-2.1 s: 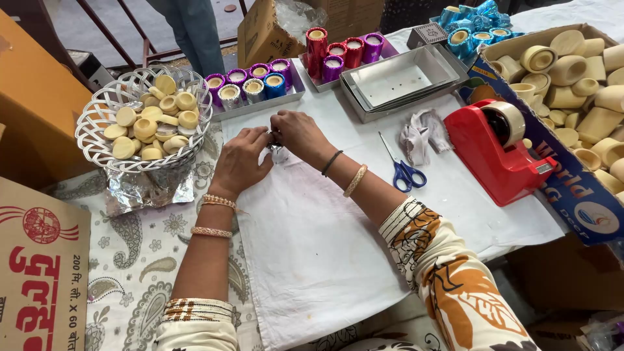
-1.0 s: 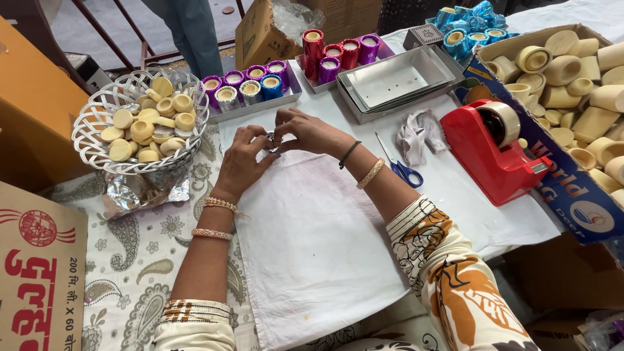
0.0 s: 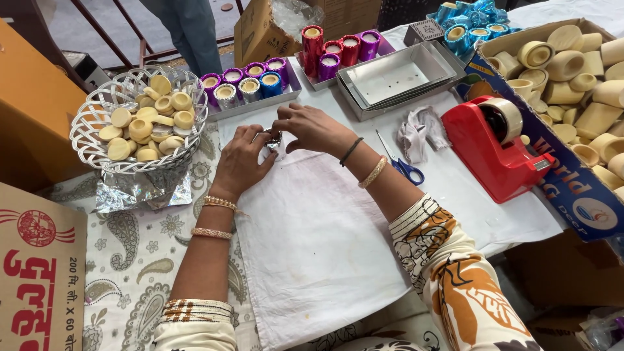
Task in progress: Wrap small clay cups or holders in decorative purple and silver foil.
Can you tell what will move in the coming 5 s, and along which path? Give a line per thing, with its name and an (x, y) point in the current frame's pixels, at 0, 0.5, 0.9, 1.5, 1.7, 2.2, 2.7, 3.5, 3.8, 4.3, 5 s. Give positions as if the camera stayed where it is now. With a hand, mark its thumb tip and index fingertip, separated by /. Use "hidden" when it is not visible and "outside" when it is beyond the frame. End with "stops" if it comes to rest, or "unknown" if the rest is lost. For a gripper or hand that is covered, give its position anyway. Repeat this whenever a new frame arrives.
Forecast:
right hand: (287, 154)/(275, 133) (288, 157)/(274, 136) (291, 155)/(274, 136) (287, 147)/(273, 132) (289, 138)/(276, 130) (278, 154)/(271, 141) (276, 155)/(274, 148) (280, 153)/(272, 141) stops

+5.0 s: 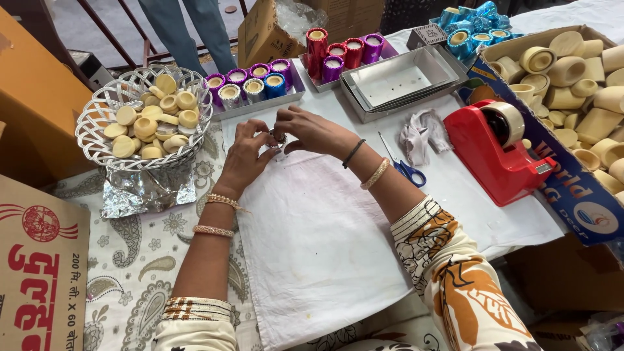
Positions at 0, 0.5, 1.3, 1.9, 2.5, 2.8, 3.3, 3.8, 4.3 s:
left hand: (278, 153)/(273, 144) (281, 156)/(274, 140) (280, 150)/(276, 145) (278, 147)/(274, 142) (268, 141)/(270, 135) (267, 141)/(269, 133) (275, 150)/(272, 142) (284, 157)/(267, 117) (282, 157)/(262, 124)
right hand: (284, 154)/(278, 139) (283, 150)/(281, 140) (299, 118)/(301, 101) (535, 163)/(541, 157) (542, 149)/(544, 147) (532, 153)/(542, 150) (532, 152)/(542, 149) (345, 143)/(343, 134) (271, 132)/(274, 127)

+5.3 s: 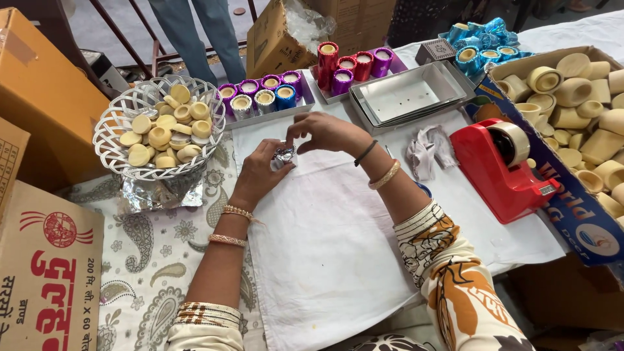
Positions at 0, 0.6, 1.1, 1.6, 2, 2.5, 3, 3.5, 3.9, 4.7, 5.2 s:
left hand: (293, 165)/(283, 145) (274, 161)/(260, 128) (282, 156)/(264, 125) (297, 160)/(274, 131) (295, 159)/(282, 144) (295, 160)/(284, 150) (293, 162)/(283, 148) (285, 159)/(283, 148) stops
right hand: (296, 154)/(289, 145) (287, 126)/(283, 126) (278, 139)/(270, 134) (283, 142)/(279, 128) (285, 138)/(280, 127) (282, 138)/(279, 129) (279, 135)/(279, 129) (295, 159)/(291, 151) (294, 160)/(287, 148) (293, 159)/(289, 149) (285, 156)/(284, 148)

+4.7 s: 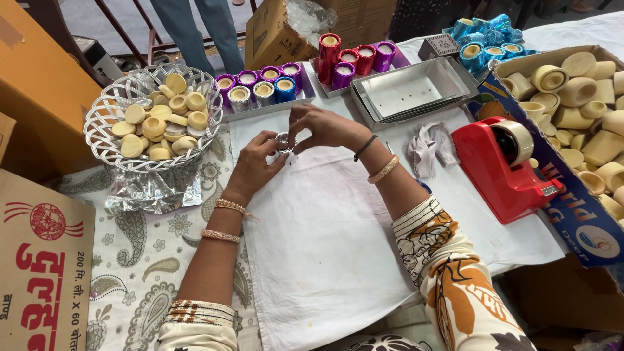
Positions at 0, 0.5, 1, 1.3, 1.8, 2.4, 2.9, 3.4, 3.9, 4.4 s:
left hand: (287, 156)/(285, 147) (286, 156)/(286, 146) (287, 157)/(287, 144) (280, 155)/(281, 133) (283, 159)/(281, 143) (282, 160)/(280, 143) (280, 160)/(280, 141) (281, 159)/(283, 143) (264, 140)/(266, 132) (148, 111)/(146, 110)
right hand: (294, 155)/(290, 146) (286, 152)/(284, 144) (298, 158)/(292, 149) (291, 134)/(289, 126) (283, 136)/(286, 131) (284, 133)/(287, 130) (296, 141)/(287, 136) (301, 153)/(291, 145) (303, 156)/(294, 147) (296, 156)/(292, 147)

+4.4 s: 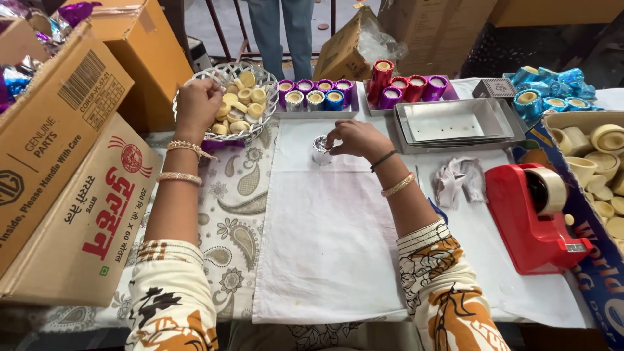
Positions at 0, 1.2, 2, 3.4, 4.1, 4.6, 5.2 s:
silver foil-wrapped cup: (323, 149) (323, 155) (325, 153) (335, 158) (328, 152) (326, 148) (322, 140)
small round beige lid: hidden hidden (244, 100) (336, 152) (330, 145) (328, 142) (324, 135)
left hand: (220, 91)/(219, 90) (238, 116)/(243, 107) (246, 108)/(241, 103) (331, 161)/(331, 150) (334, 174)/(328, 130) (332, 166)/(322, 126) (329, 153)/(310, 116)
right hand: (330, 156)/(329, 147) (329, 161)/(329, 153) (330, 159)/(330, 152) (332, 145)/(335, 141) (341, 132)/(340, 140) (338, 131)/(337, 133) (322, 150)/(326, 120)

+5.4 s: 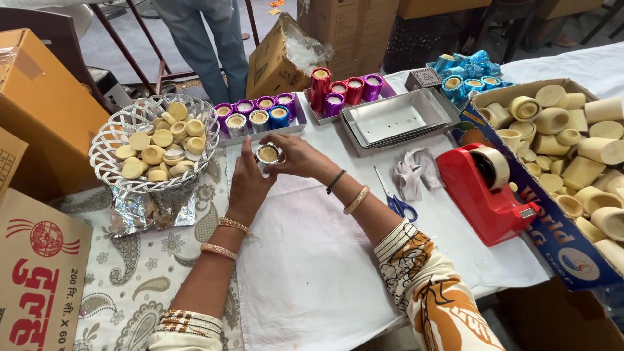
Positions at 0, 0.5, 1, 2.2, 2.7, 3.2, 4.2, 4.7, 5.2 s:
silver foil-wrapped cup: (267, 158) (322, 94) (349, 88) (348, 97) stops
small round beige lid: (267, 154) (328, 88) (355, 81) (349, 93) stops
crumpled greyish-white rag: (415, 172) (415, 172) (415, 172) (415, 172) (415, 172) (415, 172) (410, 170) (298, 160) (293, 176)
left hand: (276, 172)/(248, 136) (282, 174)/(253, 138) (278, 173)/(259, 140) (276, 174)/(261, 141) (277, 176)/(266, 144) (277, 175)/(269, 147) (308, 183)/(298, 159) (309, 180)/(294, 157) (293, 174)/(287, 157)
right hand: (265, 172)/(262, 142) (326, 102)/(330, 78) (358, 98)/(357, 77) (353, 99)/(355, 88) (503, 124)/(517, 121) (506, 136)/(511, 129) (402, 172)/(407, 151) (301, 154)/(300, 141) (297, 168)/(297, 162)

